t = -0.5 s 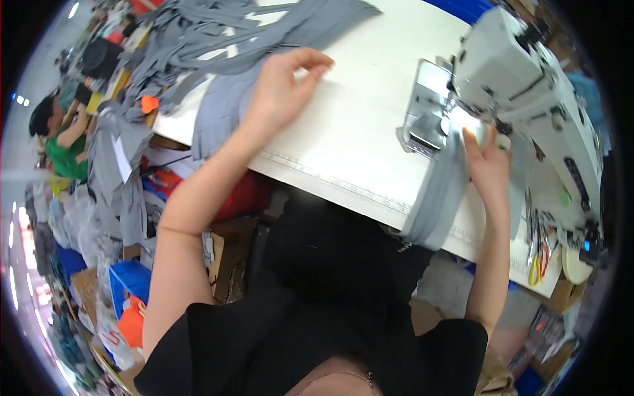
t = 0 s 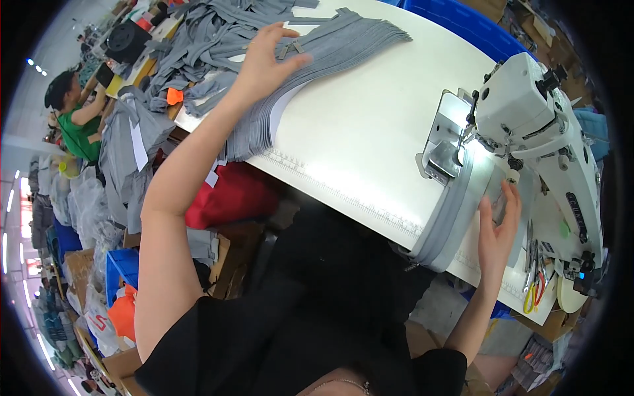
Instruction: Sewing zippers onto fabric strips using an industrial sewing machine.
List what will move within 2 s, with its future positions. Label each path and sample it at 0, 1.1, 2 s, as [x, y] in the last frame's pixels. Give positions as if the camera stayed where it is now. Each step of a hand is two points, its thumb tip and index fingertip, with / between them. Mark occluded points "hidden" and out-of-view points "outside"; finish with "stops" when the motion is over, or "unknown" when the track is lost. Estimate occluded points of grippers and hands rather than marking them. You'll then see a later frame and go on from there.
stack of gray fabric strips: [297, 75] [342, 119] [347, 122]
left hand: [305, 54]/[292, 36] [356, 85]/[339, 66] [361, 89]/[348, 62]
right hand: [487, 200]/[504, 183] [329, 216]/[332, 176] [370, 207]/[381, 187]

